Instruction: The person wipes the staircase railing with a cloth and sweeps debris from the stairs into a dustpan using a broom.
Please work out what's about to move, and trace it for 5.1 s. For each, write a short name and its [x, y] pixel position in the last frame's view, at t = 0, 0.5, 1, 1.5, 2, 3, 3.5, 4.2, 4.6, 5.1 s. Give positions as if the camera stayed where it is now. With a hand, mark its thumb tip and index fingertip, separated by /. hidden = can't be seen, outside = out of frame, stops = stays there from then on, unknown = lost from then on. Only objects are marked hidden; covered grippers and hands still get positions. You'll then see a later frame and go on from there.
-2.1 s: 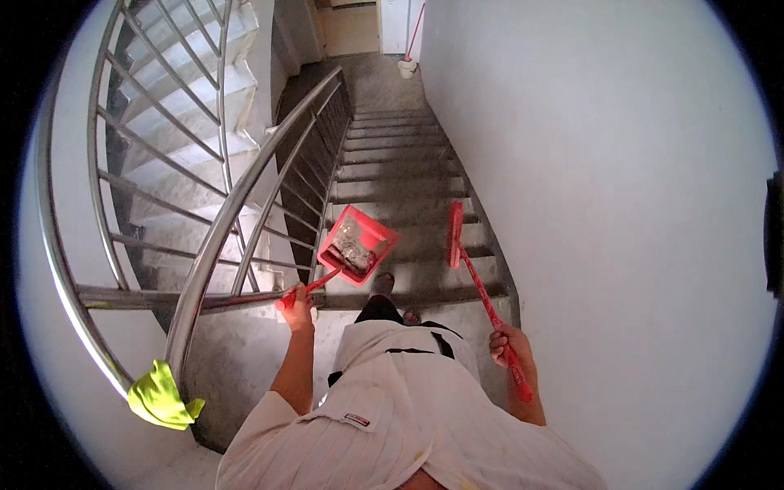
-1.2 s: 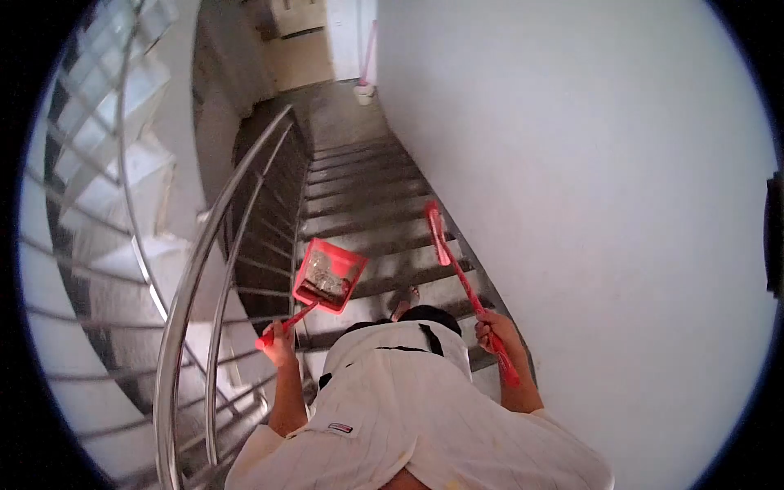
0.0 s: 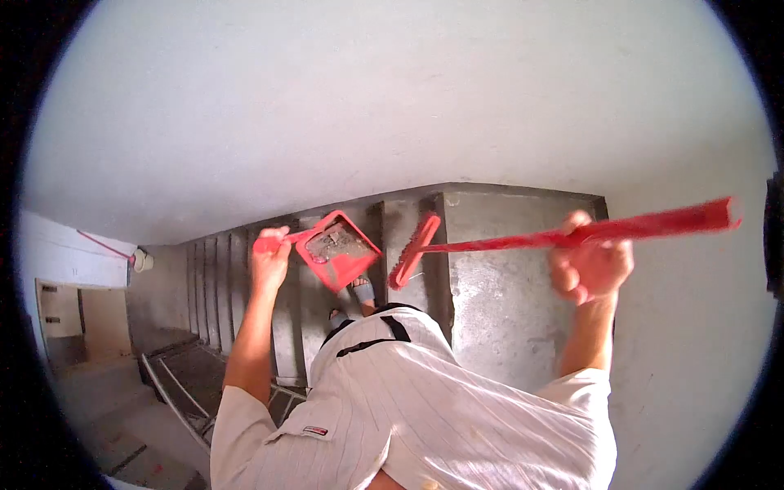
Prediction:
red long-handled dustpan: [336, 250] [371, 260] [373, 285] [359, 276] [388, 437] stops
red broom: [521, 241] [594, 248] [607, 187] [563, 200] [493, 369] stops
left hand: [287, 241]/[283, 235] [369, 219]/[367, 207] [405, 225]/[400, 211] [413, 233]/[404, 198] [236, 321]/[233, 319] outside unknown
right hand: [624, 227]/[569, 230] [713, 224]/[695, 223] [666, 121]/[657, 143] [599, 155]/[606, 172] [389, 297]/[393, 305] [261, 426]/[261, 421] [259, 428]/[260, 425] [273, 444]/[274, 445] [254, 414]/[251, 409] [244, 390]/[247, 386]

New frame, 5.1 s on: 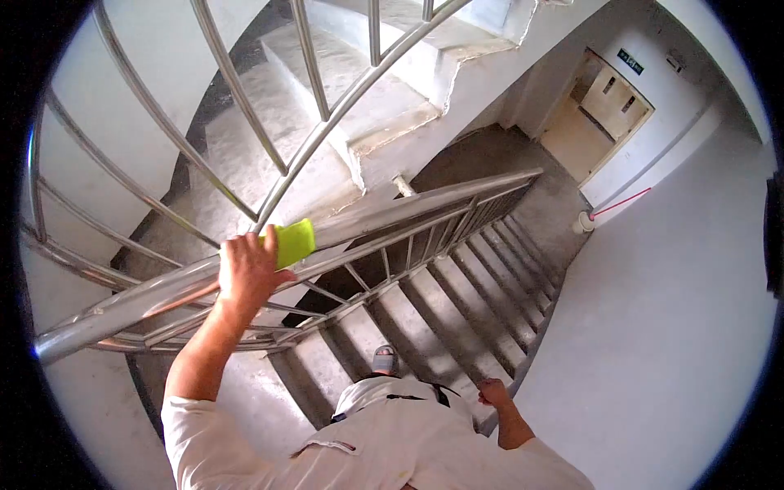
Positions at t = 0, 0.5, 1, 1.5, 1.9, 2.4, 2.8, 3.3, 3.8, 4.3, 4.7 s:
lime green cloth: [287, 244] [411, 205] [439, 183] [439, 192] [442, 195] [436, 272] [399, 267] [326, 290] [185, 321] [189, 322] [336, 265]
left hand: [290, 278]/[268, 225] [415, 222]/[408, 192] [459, 199]/[455, 183] [427, 213]/[422, 197] [450, 215]/[447, 208] [437, 261]/[437, 264] [406, 282]/[400, 276] [355, 325]/[336, 316] [364, 398]/[356, 401] [385, 402]/[381, 406] [367, 388]/[365, 391]
right hand: [479, 386]/[480, 392] [500, 367]/[500, 371] [521, 388]/[518, 391] [516, 359]/[516, 362] [521, 332]/[520, 339] [438, 262]/[431, 267] [406, 259]/[399, 263] [340, 282]/[330, 278] [184, 330]/[179, 324] [187, 323]/[182, 304] [334, 262]/[328, 246]

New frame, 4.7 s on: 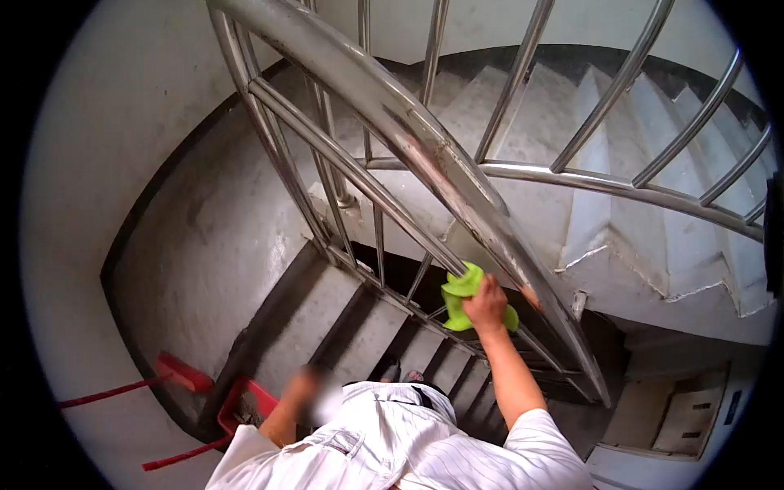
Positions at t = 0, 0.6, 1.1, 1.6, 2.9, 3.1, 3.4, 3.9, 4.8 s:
lime green cloth: [467, 298] [517, 336] [451, 283] [296, 144] [534, 354] [544, 364] [548, 371] [522, 390] [580, 334]
left hand: [325, 382]/[319, 378] [307, 405]/[302, 403] [320, 383]/[317, 381] [322, 402]/[323, 407] [349, 381]/[350, 383] [347, 400]/[347, 402] [344, 412]/[343, 413] [364, 406]/[362, 406] [394, 402]/[394, 402]
right hand: [463, 289]/[480, 273] [512, 338]/[526, 331] [439, 272]/[463, 248] [262, 116]/[291, 80] [526, 352]/[544, 343] [538, 365]/[553, 357] [547, 372]/[559, 364] [527, 388]/[528, 383] [559, 345]/[574, 323]

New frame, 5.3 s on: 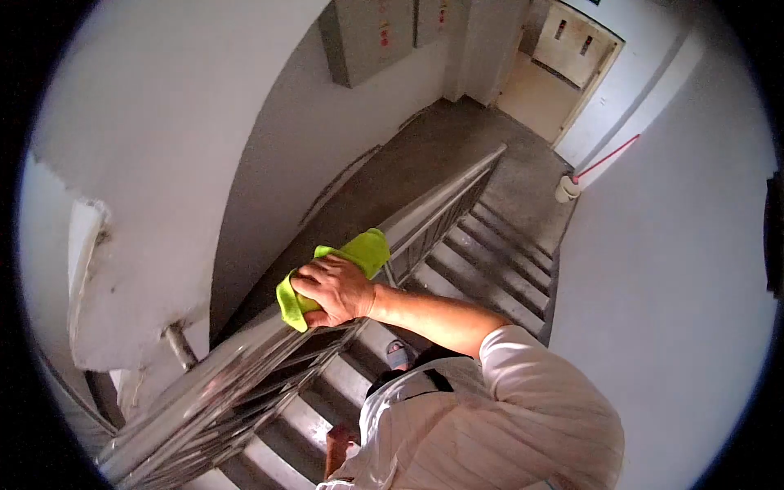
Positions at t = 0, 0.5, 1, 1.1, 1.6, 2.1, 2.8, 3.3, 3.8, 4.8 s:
lime green cloth: [336, 267] [349, 257] [349, 257] [348, 255] [368, 239] [401, 225] [381, 233] [433, 192] [447, 194] [473, 196]
left hand: [345, 429]/[348, 426] [295, 370]/[289, 360] [262, 322]/[250, 313] [256, 322]/[243, 313] [233, 353]/[223, 349] [247, 357]/[243, 358] [228, 334]/[221, 340] [256, 313]/[249, 315] unknown
right hand: [301, 326]/[294, 284] [323, 297]/[318, 265] [328, 280]/[324, 264] [331, 275]/[328, 261] [364, 246]/[364, 239] [397, 229]/[398, 225] [363, 255]/[355, 241] [426, 199]/[423, 196] unknown

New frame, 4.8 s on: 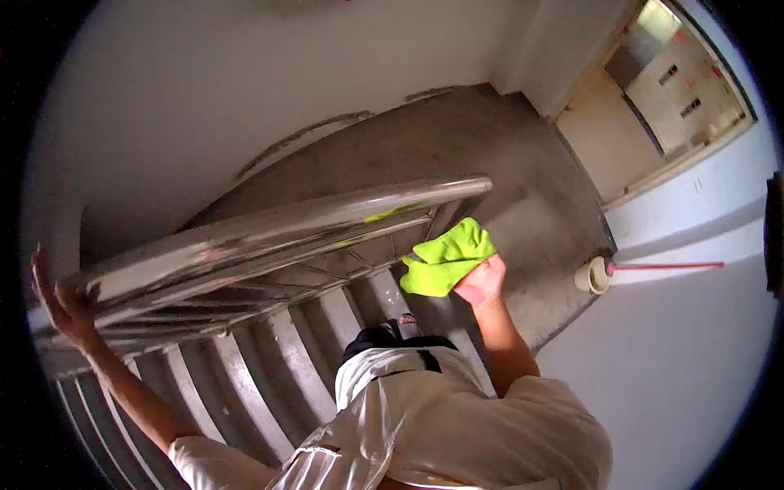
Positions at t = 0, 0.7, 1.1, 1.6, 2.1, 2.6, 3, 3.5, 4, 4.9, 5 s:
lime green cloth: [447, 258] [311, 298] [269, 370] [233, 386] [75, 402] [58, 340] [127, 322] [360, 249] [432, 236] [435, 250] [440, 267]
left hand: [56, 289]/[44, 265] [316, 319]/[323, 299] [280, 380]/[279, 354] [225, 387]/[224, 368] unknown
right hand: [489, 244]/[463, 230] [305, 352]/[281, 340] [272, 367]/[273, 366] [274, 418]/[257, 415] [332, 371]/[327, 359] [347, 355]/[344, 343] [396, 325]/[395, 317] [485, 344]/[487, 342] [502, 377]/[503, 375] [510, 351]/[513, 349] [507, 362]/[510, 361]

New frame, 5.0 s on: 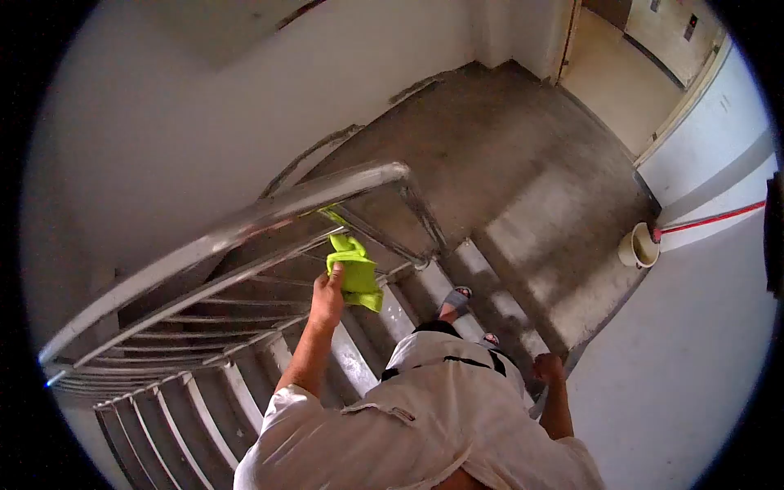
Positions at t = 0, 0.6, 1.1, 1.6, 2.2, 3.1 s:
lime green cloth: [353, 272] [321, 268] [325, 228] [334, 230] [386, 254] [477, 271]
left hand: [338, 265]/[348, 265] [291, 274]/[302, 257] [347, 220]/[343, 225] [352, 219]/[340, 214] [363, 260]/[367, 249] [474, 298]/[480, 282]
right hand: [532, 367]/[536, 366] [537, 331]/[536, 332] [532, 335]/[530, 339] [522, 345]/[523, 345] [522, 355]/[524, 355] [480, 274]/[468, 272]

